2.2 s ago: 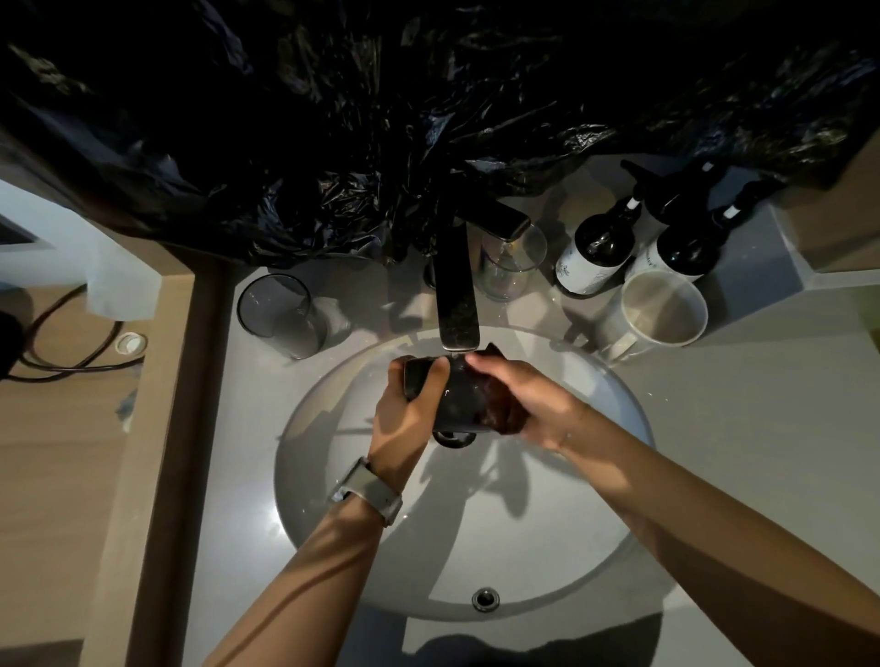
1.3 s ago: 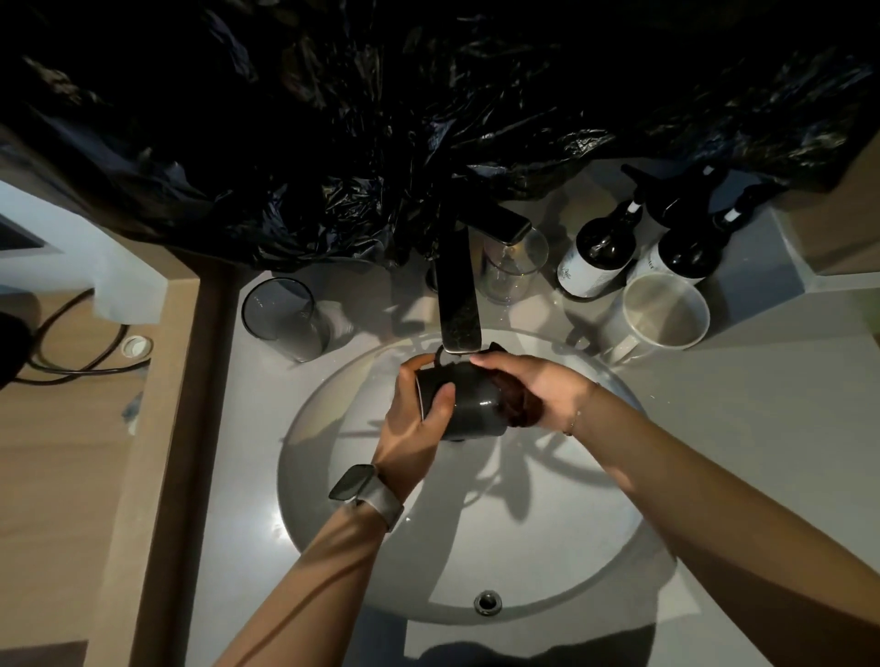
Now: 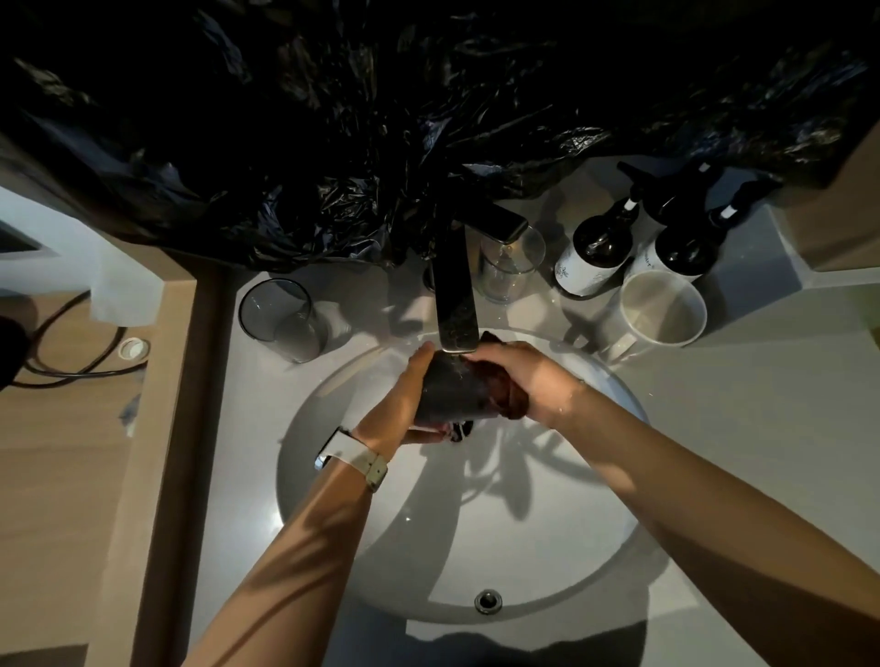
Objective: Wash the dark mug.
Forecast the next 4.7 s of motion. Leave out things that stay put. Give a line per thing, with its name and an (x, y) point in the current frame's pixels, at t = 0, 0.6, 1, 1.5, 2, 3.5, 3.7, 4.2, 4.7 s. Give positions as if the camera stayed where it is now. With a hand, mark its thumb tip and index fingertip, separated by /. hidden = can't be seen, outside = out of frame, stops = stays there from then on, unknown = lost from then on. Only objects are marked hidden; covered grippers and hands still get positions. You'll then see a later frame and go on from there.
dark mug: (455, 389) (449, 397) (469, 390) (484, 401) (457, 397) (437, 381) (433, 412) (448, 428) (543, 438)
brown cloth: (506, 393) (486, 401) (516, 394) (531, 436) (503, 411) (526, 302) (531, 356) (547, 560) (594, 541)
left hand: (432, 343)/(445, 371) (441, 358)/(465, 381) (455, 349)/(447, 348) (501, 404)/(475, 363) (461, 376)/(430, 345) (416, 368)/(460, 388) (410, 378)/(433, 395) (448, 402)/(411, 387) (509, 427)/(538, 422)
right hand: (458, 352)/(457, 365) (450, 414)/(449, 394) (472, 343)/(461, 356) (519, 379)/(474, 383) (487, 363)/(464, 374) (497, 308)/(502, 228) (507, 352)/(522, 270) (508, 507)/(511, 502) (581, 498)/(580, 514)

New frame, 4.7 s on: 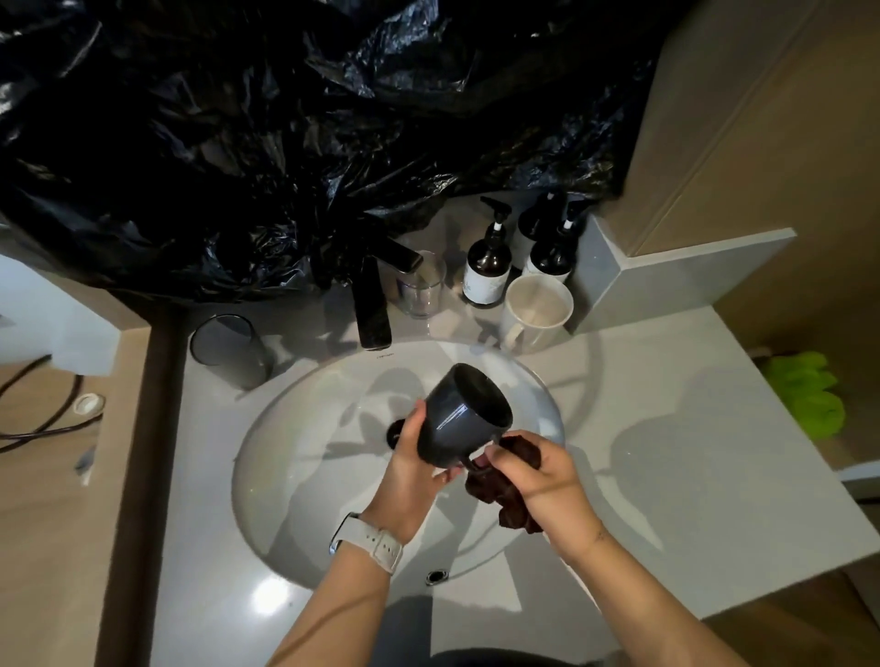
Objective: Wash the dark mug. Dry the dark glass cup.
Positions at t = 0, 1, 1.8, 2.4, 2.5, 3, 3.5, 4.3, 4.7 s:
dark mug: (462, 417) (609, 346) stops
brown cloth: (505, 487) (661, 425) (436, 470) (449, 437) (452, 430) (427, 402) (439, 428) (403, 440) (413, 414)
left hand: (426, 405)/(455, 404) (464, 443)/(476, 424) (395, 456)/(393, 449) (380, 384)/(375, 385) (377, 363)/(371, 361) (337, 328)/(341, 328) (431, 417)/(478, 428) (359, 409)/(360, 431) (400, 373)/(425, 379)
right hand: (490, 454)/(491, 467) (637, 396)/(651, 390) (454, 444)/(456, 435) (485, 449)/(471, 384) (490, 484)/(471, 397) (429, 447)/(437, 440) (441, 436)/(427, 397) (418, 470)/(430, 465) (432, 426)/(428, 420)

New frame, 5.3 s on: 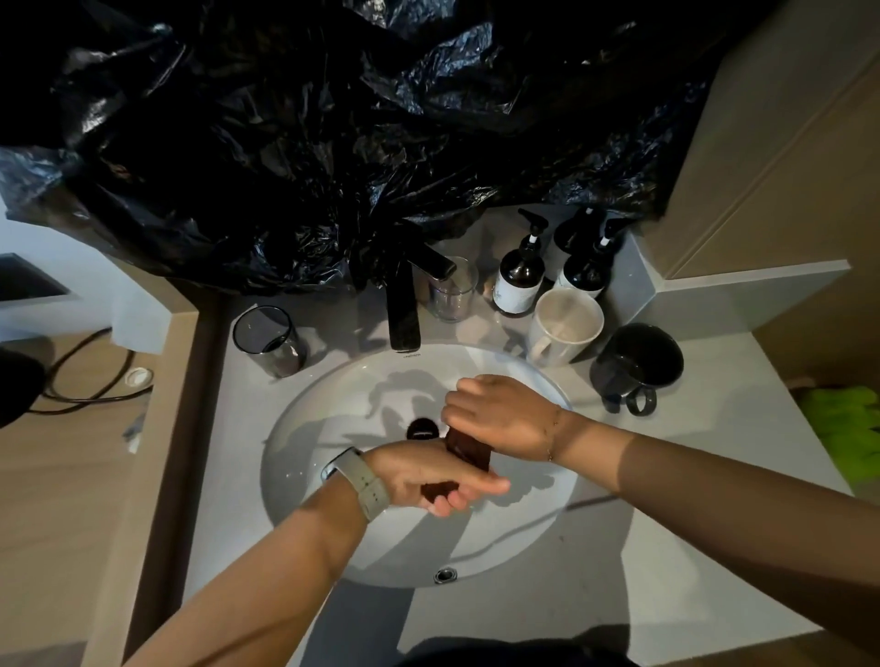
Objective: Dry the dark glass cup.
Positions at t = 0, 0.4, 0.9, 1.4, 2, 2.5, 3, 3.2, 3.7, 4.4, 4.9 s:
brown cloth: (465, 451) (462, 436) (450, 433) (466, 458) (453, 437) (446, 468) (449, 467) (453, 461) (490, 443) (506, 419) (514, 391)
left hand: (504, 491)/(494, 487) (446, 423)/(438, 421) (427, 429)/(430, 414) (470, 459)/(519, 484) (440, 428)/(435, 432) (442, 457)/(423, 469) (442, 453)/(426, 459) (430, 454)/(430, 427) (459, 401)/(478, 396) (407, 428)/(412, 427) (524, 437)/(507, 399)
right hand: (473, 413)/(460, 416) (459, 460)/(472, 452) (463, 449)/(467, 453) (468, 396)/(457, 393) (459, 454)/(471, 451) (451, 494)/(466, 471) (445, 497)/(461, 479) (442, 474)/(456, 480) (499, 460)/(511, 447) (625, 325)/(578, 354) (555, 307)/(514, 309)

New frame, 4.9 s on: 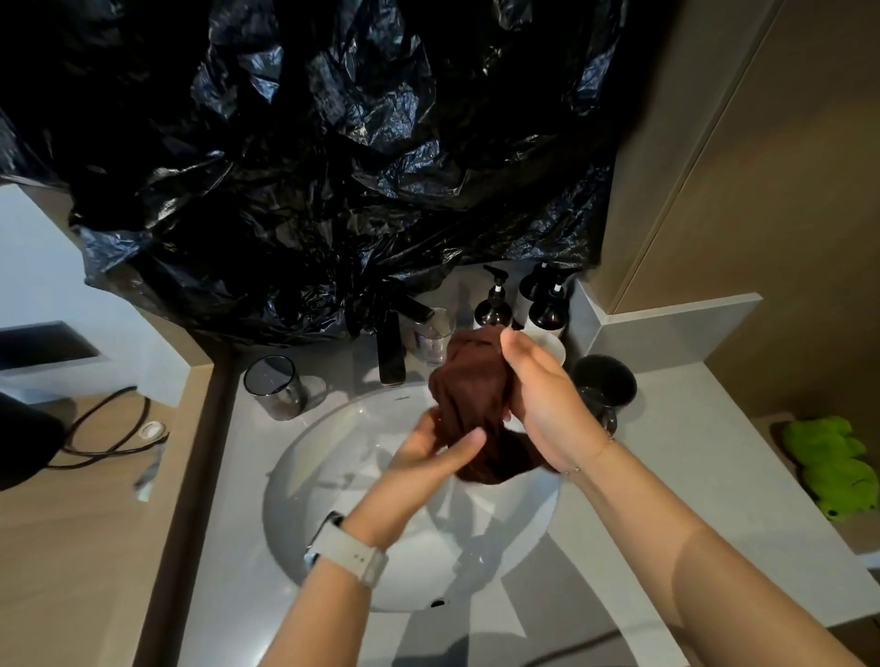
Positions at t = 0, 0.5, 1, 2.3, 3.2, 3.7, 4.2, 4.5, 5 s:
brown cloth: (478, 402) (463, 410) (441, 444) (452, 428) (495, 466) (490, 465) (492, 452) (479, 487) (478, 493)
dark glass cup: (275, 386) (275, 386) (275, 386) (397, 469) (452, 460) (468, 456) (464, 439) (459, 439) (449, 441)
left hand: (487, 437)/(476, 412) (420, 384)/(414, 393) (435, 356)/(437, 367) (414, 500)/(395, 433) (468, 426)/(484, 450) (437, 412)/(463, 445) (445, 408)/(467, 442) (425, 411)/(442, 434) (434, 405)/(437, 423)
right hand: (503, 330)/(475, 336) (535, 335)/(550, 354) (444, 458)/(440, 466) (454, 471)/(448, 453) (455, 458)/(453, 450) (449, 491)/(444, 467) (444, 454)/(442, 447) (439, 442)/(432, 434) (444, 435)/(433, 429)

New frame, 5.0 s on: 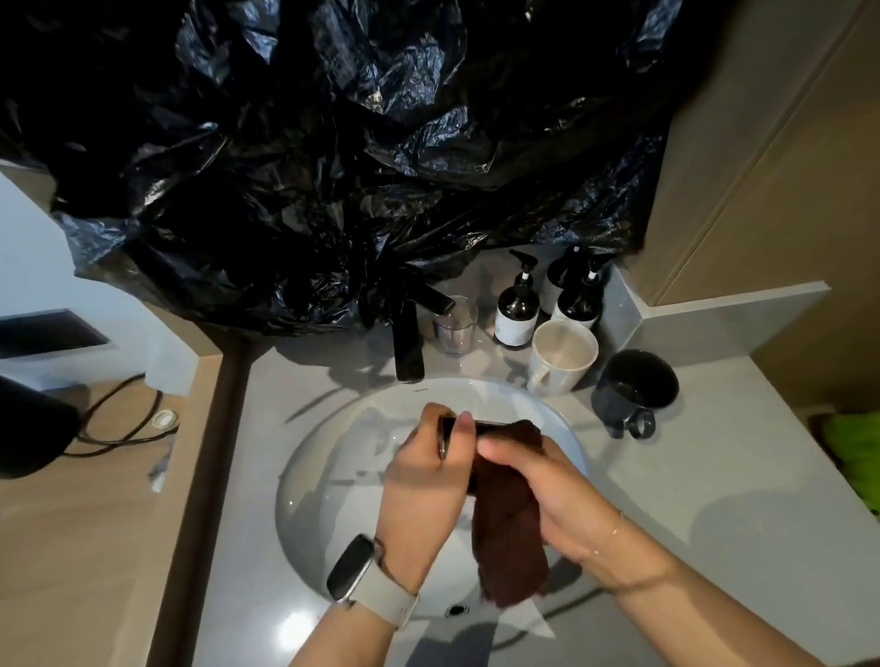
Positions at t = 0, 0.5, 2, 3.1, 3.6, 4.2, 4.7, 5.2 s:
brown cloth: (507, 516) (518, 505) (518, 506) (495, 477) (490, 484) (491, 500) (499, 518) (494, 519)
dark glass cup: (474, 452) (485, 448) (487, 471) (471, 470) (468, 469) (461, 471) (466, 475) (454, 484)
left hand: (457, 412)/(461, 432) (467, 413)/(472, 426) (459, 439)/(471, 444) (438, 433)/(460, 457) (440, 435)/(452, 466) (424, 426)/(442, 441) (414, 423)/(450, 440) (432, 450)/(451, 439)
right hand: (470, 450)/(457, 440) (483, 443)/(467, 433) (477, 453)/(467, 453) (449, 504)/(438, 482) (442, 505)/(436, 481) (442, 477)/(436, 473) (447, 503)/(440, 477) (470, 427)/(462, 443)

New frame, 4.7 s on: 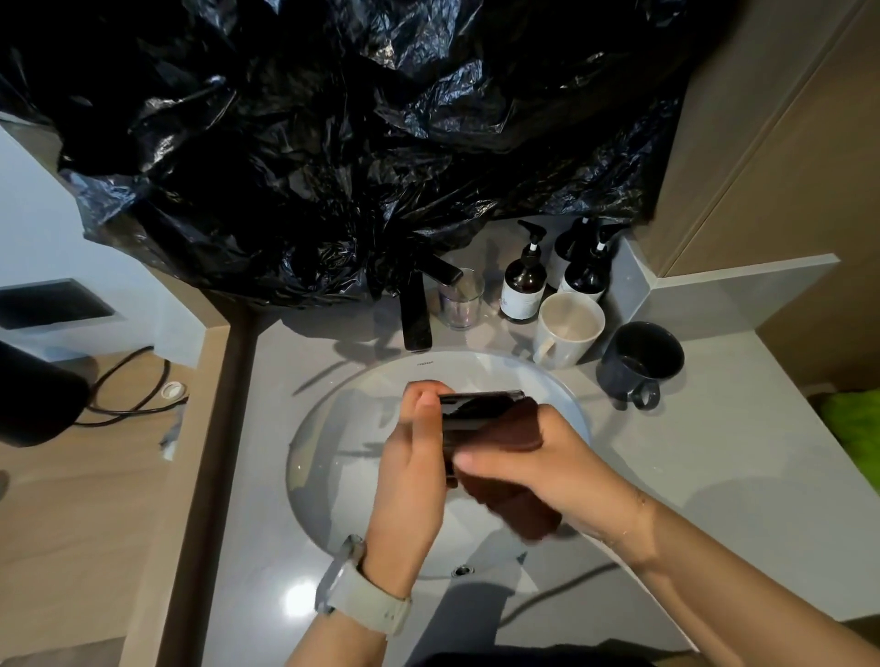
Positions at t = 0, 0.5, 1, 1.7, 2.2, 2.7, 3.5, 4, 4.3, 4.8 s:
brown cloth: (509, 474) (503, 478) (510, 437) (511, 498) (478, 493) (480, 483) (508, 419) stops
dark glass cup: (478, 430) (467, 439) (466, 427) (472, 437) (463, 417) (450, 426) (443, 387) (444, 403) stops
left hand: (425, 384)/(461, 401) (443, 409)/(461, 401) (423, 396)/(478, 434) (455, 401)/(466, 407) (416, 370)/(464, 409) (454, 406)/(490, 411) (402, 379)/(450, 375) (416, 384)/(430, 400) (423, 385)/(433, 403) (424, 379)/(433, 388)
right hand: (458, 460)/(451, 436) (479, 390)/(471, 407) (460, 438)/(462, 442) (469, 403)/(457, 412) (480, 393)/(465, 402) (485, 394)/(477, 409) (516, 388)/(500, 378) (486, 417)/(473, 413) (485, 421)/(476, 415) (476, 423)/(466, 396)

